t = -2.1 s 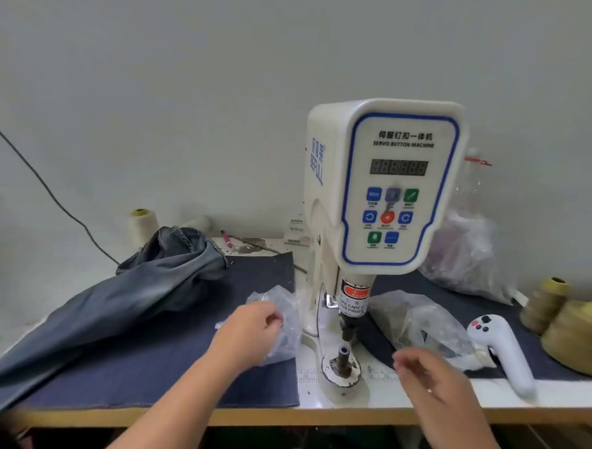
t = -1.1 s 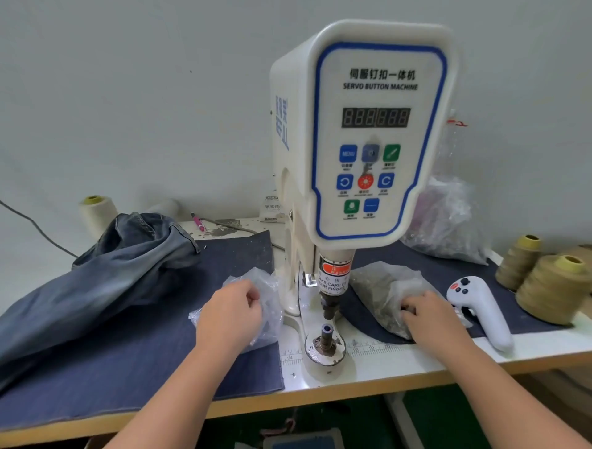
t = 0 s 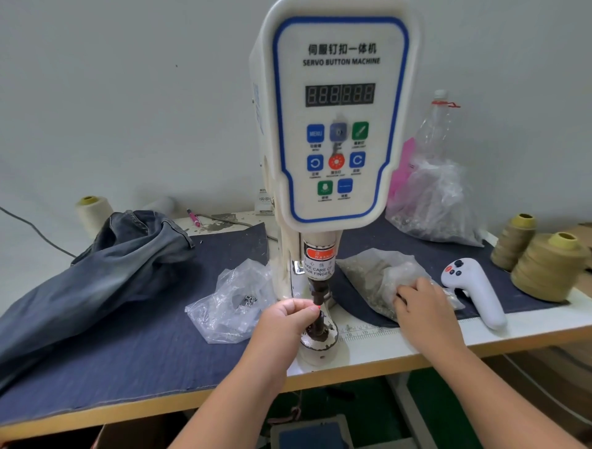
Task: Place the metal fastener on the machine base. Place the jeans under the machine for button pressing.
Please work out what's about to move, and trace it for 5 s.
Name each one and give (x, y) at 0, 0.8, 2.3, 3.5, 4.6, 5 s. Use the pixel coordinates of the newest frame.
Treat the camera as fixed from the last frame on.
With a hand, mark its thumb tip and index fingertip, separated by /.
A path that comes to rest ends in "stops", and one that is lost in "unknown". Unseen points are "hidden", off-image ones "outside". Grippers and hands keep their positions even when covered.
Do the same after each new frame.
blue denim jeans: (97, 280) (97, 280) (97, 280) (97, 280) (36, 276) (90, 381)
left hand: (315, 306)/(320, 307) (286, 298)/(292, 295) (240, 313)/(245, 316) (240, 312)/(244, 316) (28, 283)/(10, 274) unknown
right hand: (399, 292)/(397, 300) (402, 289)/(395, 297) (320, 313)/(317, 324) (323, 311)/(311, 309) (240, 377)/(225, 399) (83, 301)/(100, 283)

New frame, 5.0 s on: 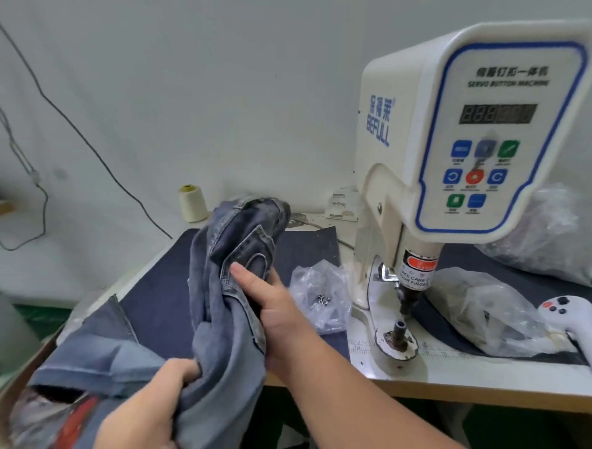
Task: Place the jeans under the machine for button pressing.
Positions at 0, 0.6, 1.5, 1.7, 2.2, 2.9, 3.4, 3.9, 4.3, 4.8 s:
blue denim jeans: (222, 338) (316, 338) (373, 415) (388, 426) outside outside outside outside outside (390, 407)
right hand: (217, 272)/(219, 259) (337, 337)/(324, 301) outside/(446, 360) outside/(437, 368) (399, 431)/(390, 378) (464, 422)/(443, 413) (492, 430)/(502, 419) outside/(398, 445) outside/(428, 431) (424, 360)/(411, 346)

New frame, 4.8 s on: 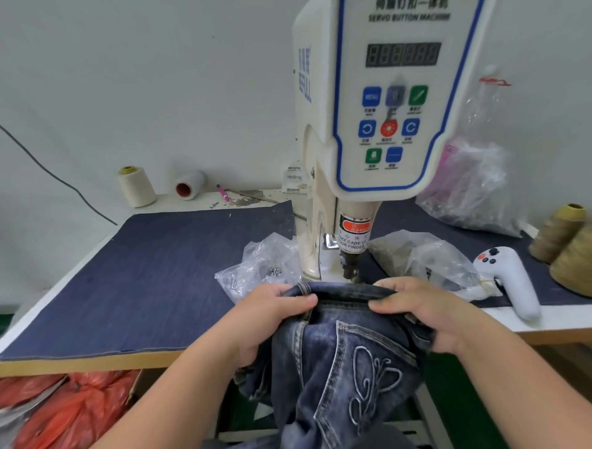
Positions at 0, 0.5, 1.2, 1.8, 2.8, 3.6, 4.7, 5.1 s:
blue denim jeans: (338, 366) (339, 350) (334, 339) stops
left hand: (315, 303)/(319, 308) (327, 274)/(320, 288) (329, 289)/(329, 280) (331, 287)/(325, 276) stops
right hand: (367, 319)/(356, 307) (365, 297)/(351, 291) (364, 264)/(361, 253) (358, 290)/(388, 263) (365, 288)/(384, 260) stops

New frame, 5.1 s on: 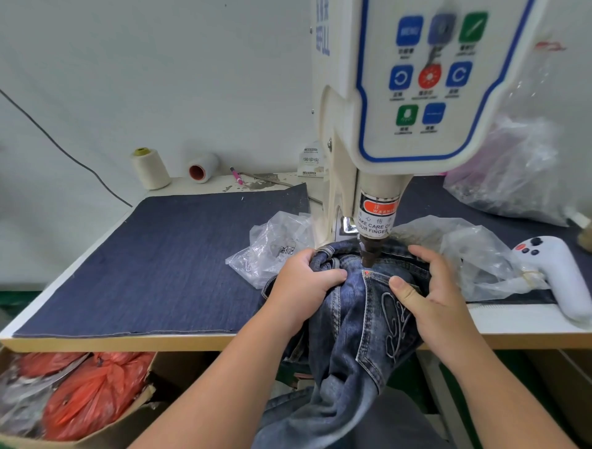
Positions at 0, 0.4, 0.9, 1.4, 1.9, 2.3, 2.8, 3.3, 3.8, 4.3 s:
blue denim jeans: (350, 333) (351, 333) (350, 332) (350, 333) (349, 333) (349, 333) (350, 331) (349, 331) (351, 340) (353, 366)
small brass rivet cap: hidden hidden hidden hidden hidden hidden hidden (366, 276) (363, 287) (358, 323)
left hand: (347, 274)/(342, 261) (346, 274)/(341, 263) (348, 274)/(342, 263) (348, 274)/(341, 262) (347, 276)/(342, 263) (347, 276)/(342, 263) (347, 276)/(341, 265) (346, 277)/(341, 263) (343, 285)/(340, 272) (333, 319)/(341, 308)
right hand: (389, 279)/(406, 246) (392, 276)/(405, 246) (395, 276)/(406, 246) (395, 279)/(407, 247) (393, 278)/(408, 247) (393, 278)/(407, 245) (394, 279)/(408, 247) (393, 279)/(407, 246) (406, 285)/(418, 256) (412, 305)/(414, 279)

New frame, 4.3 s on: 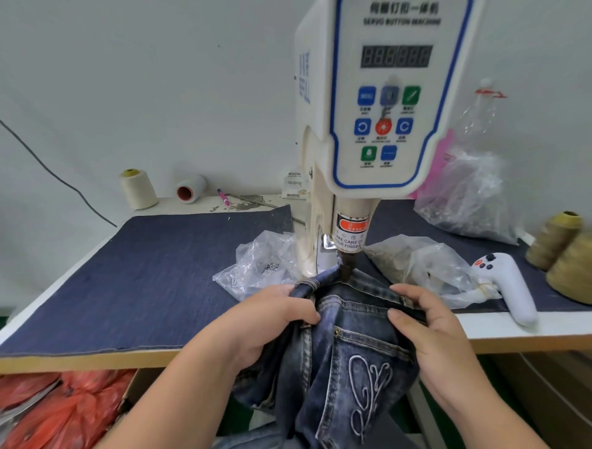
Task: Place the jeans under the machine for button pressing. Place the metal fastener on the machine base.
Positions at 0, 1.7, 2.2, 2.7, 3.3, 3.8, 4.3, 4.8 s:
blue denim jeans: (333, 370) hidden hidden (147, 285) (189, 301) (178, 304) stops
small brass rivet cap: (338, 331) (261, 258) hidden hidden hidden hidden hidden hidden
small brass rivet cap: hidden hidden hidden hidden hidden hidden (362, 303) (345, 283)
left hand: (315, 326)/(322, 317) (82, 296)/(47, 266) unknown
right hand: (385, 314)/(386, 290) (200, 380)/(186, 321) (144, 349)/(110, 296) (355, 348)/(346, 333) (432, 282)/(425, 288) (430, 281)/(419, 287) (363, 305)/(354, 292) (343, 285)/(358, 266)

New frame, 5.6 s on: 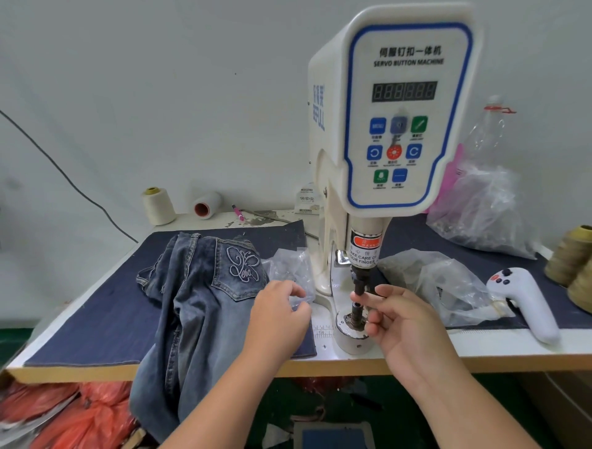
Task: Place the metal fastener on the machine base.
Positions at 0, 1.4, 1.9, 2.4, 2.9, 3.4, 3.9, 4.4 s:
small silver metal fastener: hidden hidden hidden (307, 286) (352, 327) (365, 323) (358, 302) (357, 308)
left hand: (300, 303)/(308, 300) (283, 274)/(285, 271) (279, 275)/(289, 265) (294, 282)/(308, 270) (346, 320)/(346, 294) (341, 321)/(352, 294) (334, 324)/(335, 305) (251, 245)/(229, 231)
right hand: (366, 305)/(372, 290) (394, 338)/(386, 328) (392, 342)/(385, 330) (390, 340)/(381, 330) (354, 331)/(346, 327) (364, 317)/(358, 318) (357, 302)/(354, 301) (379, 319)/(376, 323)

